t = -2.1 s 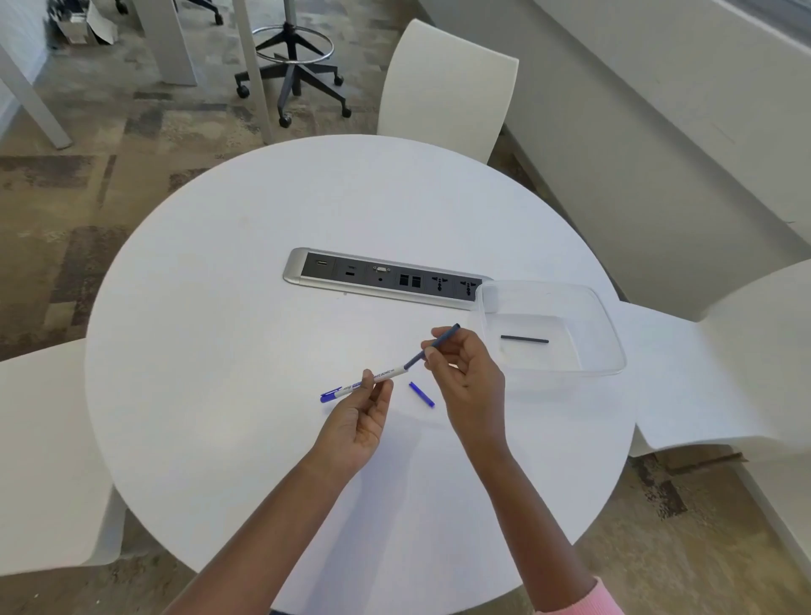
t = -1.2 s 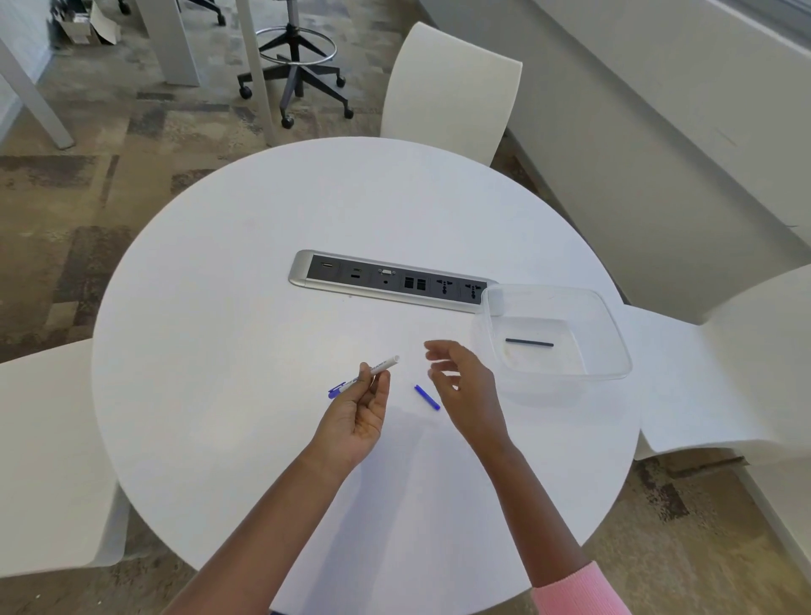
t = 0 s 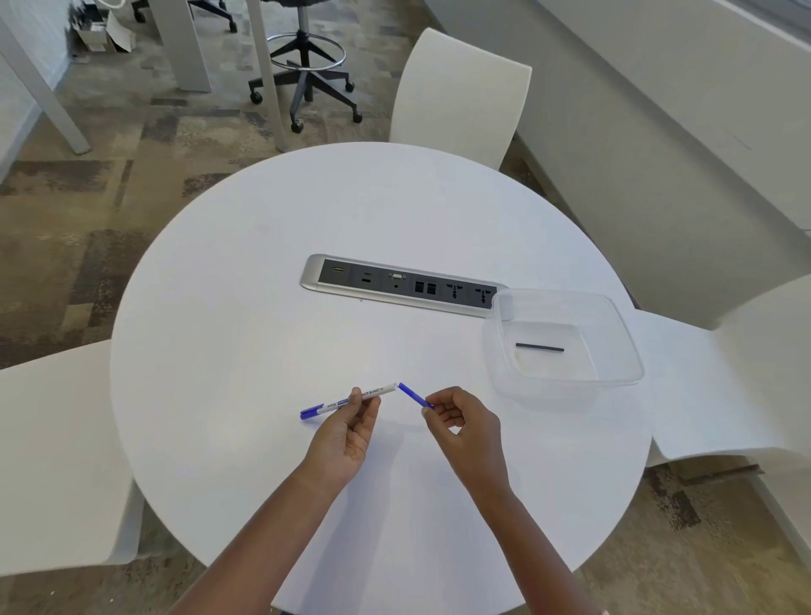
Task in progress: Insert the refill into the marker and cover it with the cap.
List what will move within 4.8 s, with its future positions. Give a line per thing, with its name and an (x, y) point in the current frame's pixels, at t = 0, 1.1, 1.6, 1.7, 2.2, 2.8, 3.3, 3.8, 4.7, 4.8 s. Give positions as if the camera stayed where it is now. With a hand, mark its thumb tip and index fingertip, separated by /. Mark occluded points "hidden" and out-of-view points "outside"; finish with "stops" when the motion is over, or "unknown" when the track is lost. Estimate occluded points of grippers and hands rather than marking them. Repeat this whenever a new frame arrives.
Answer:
white marker with blue tip cover: (348, 401) (349, 399) (363, 374) (364, 368) (362, 340) (370, 284) (363, 259) (353, 256) stops
small blue end cap: (414, 396) (419, 404) (431, 384) (432, 377) (426, 353) (438, 300) (430, 280) (417, 281) (424, 289) (425, 290)
left hand: (364, 393)/(367, 392) (366, 394)/(368, 395) (380, 371)/(384, 372) (383, 363)/(385, 365) (401, 337)/(408, 340) (412, 286)/(417, 290) (402, 261)/(408, 267) (397, 262)/(400, 267) (397, 273)/(400, 280) (397, 272)/(399, 279)
right hand: (429, 412)/(425, 405) (434, 405)/(429, 403) (433, 389)/(429, 380) (437, 381)/(429, 375) (435, 343)/(422, 357) (450, 301)/(436, 314) (430, 282)/(423, 285) (428, 280)/(415, 295) (425, 295)/(411, 314) (423, 292)/(412, 312)

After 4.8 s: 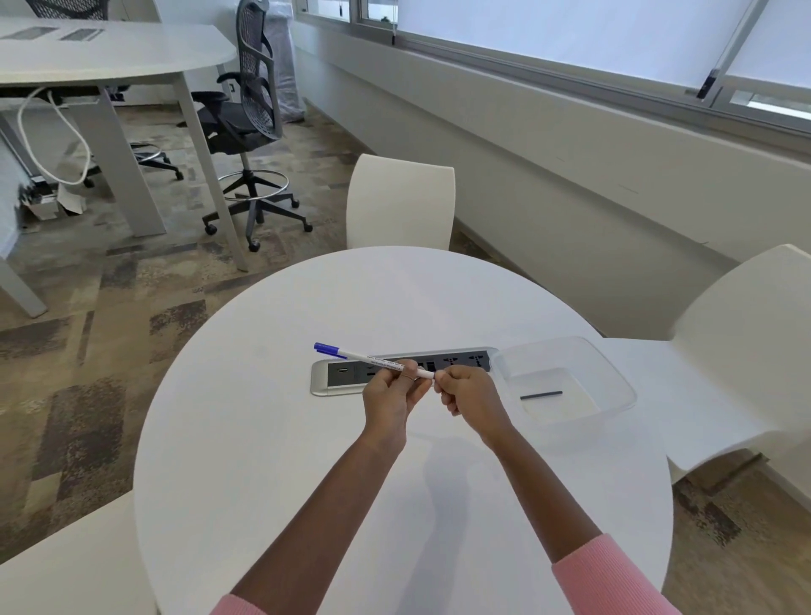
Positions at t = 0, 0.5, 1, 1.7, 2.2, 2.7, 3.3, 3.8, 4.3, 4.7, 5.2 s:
white marker with blue tip cover: (376, 361) (387, 367) (398, 370) (410, 369) (418, 361) (416, 366) (412, 375) (411, 384) (408, 380) (402, 380) (407, 373)
small blue end cap: (444, 372) (450, 376) (460, 375) (475, 374) (477, 376) (480, 378) (480, 387) (476, 391) (470, 387) (465, 385) (469, 379)
left hand: (414, 362)/(418, 368) (424, 363)/(428, 367) (438, 370)/(443, 372) (447, 362)/(455, 368) (456, 360)/(467, 369) (453, 363)/(463, 369) (452, 371)/(460, 375) (449, 380)/(456, 380) (445, 378)/(454, 384) (439, 374)/(446, 378) (447, 370)/(454, 374)
right hand: (439, 373)/(438, 394) (450, 374)/(450, 381) (465, 382)/(460, 399) (476, 377)/(472, 380) (481, 368)/(482, 395) (484, 381)/(485, 390) (482, 375)/(479, 404) (482, 394)/(479, 398) (475, 395)/(476, 412) (466, 385)/(465, 387) (475, 386)/(470, 401)

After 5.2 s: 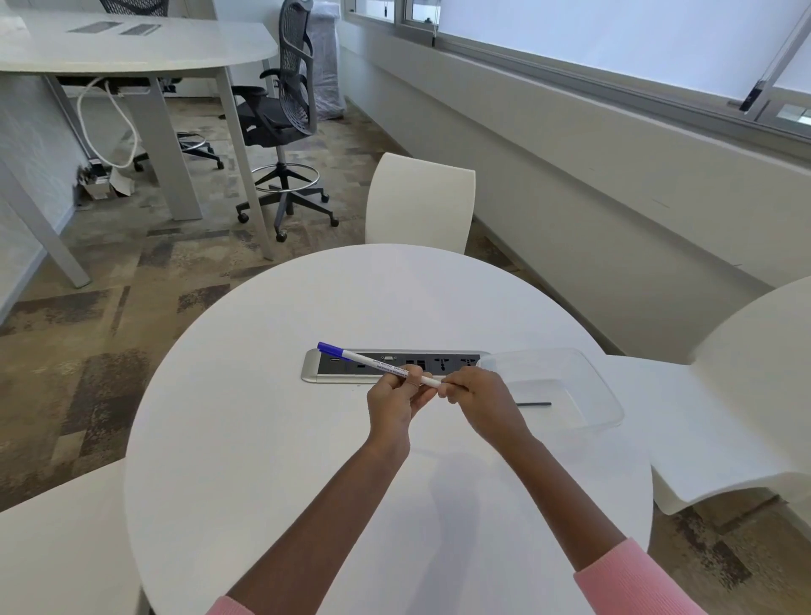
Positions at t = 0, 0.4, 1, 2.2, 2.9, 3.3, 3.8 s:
small blue end cap: (438, 377) (440, 373) (447, 372) (451, 364) (452, 365) (453, 366) hidden
left hand: (419, 367)/(425, 371) (412, 358)/(418, 364) (420, 360)/(425, 362) (423, 350)/(428, 354) (430, 352)/(434, 355) (425, 351)/(431, 355) (430, 355)/(436, 360)
right hand: (445, 385)/(438, 399) (465, 366)/(446, 378) (445, 373)/(448, 377) (447, 366)/(455, 369) (455, 359)/(454, 389) (458, 363)/(452, 373) (461, 366)/(455, 378)

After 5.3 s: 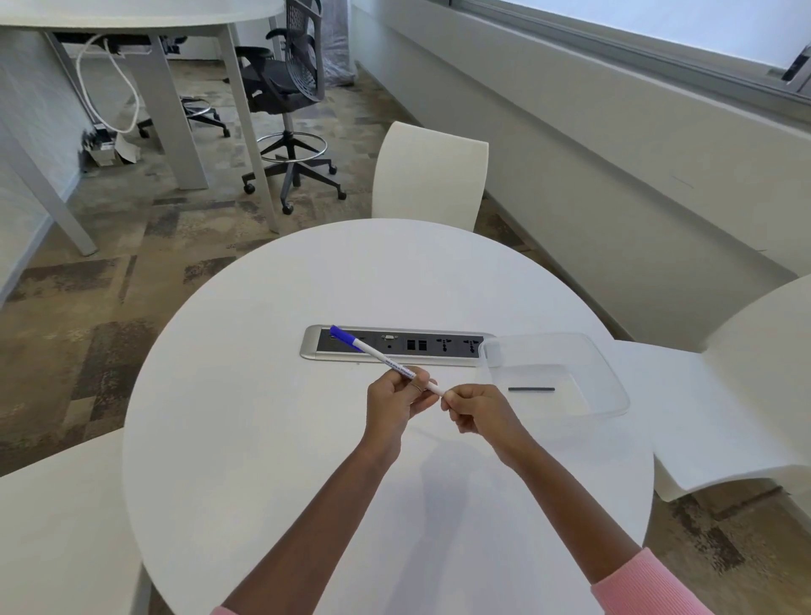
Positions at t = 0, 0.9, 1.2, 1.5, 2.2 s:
white marker with blue tip cover: (388, 361) (418, 406) (418, 426) (415, 437) (406, 429)
small blue end cap: hidden (427, 464) (423, 480) (416, 488) (406, 479)
left hand: (426, 373)/(430, 378) (416, 423)/(420, 430) (377, 419)/(369, 396) (377, 447)/(359, 431) (366, 425)/(357, 423)
right hand: (446, 396)/(444, 413) (415, 393)/(416, 394) (414, 413)/(421, 412) (413, 426)/(420, 423) (402, 418)/(410, 417)

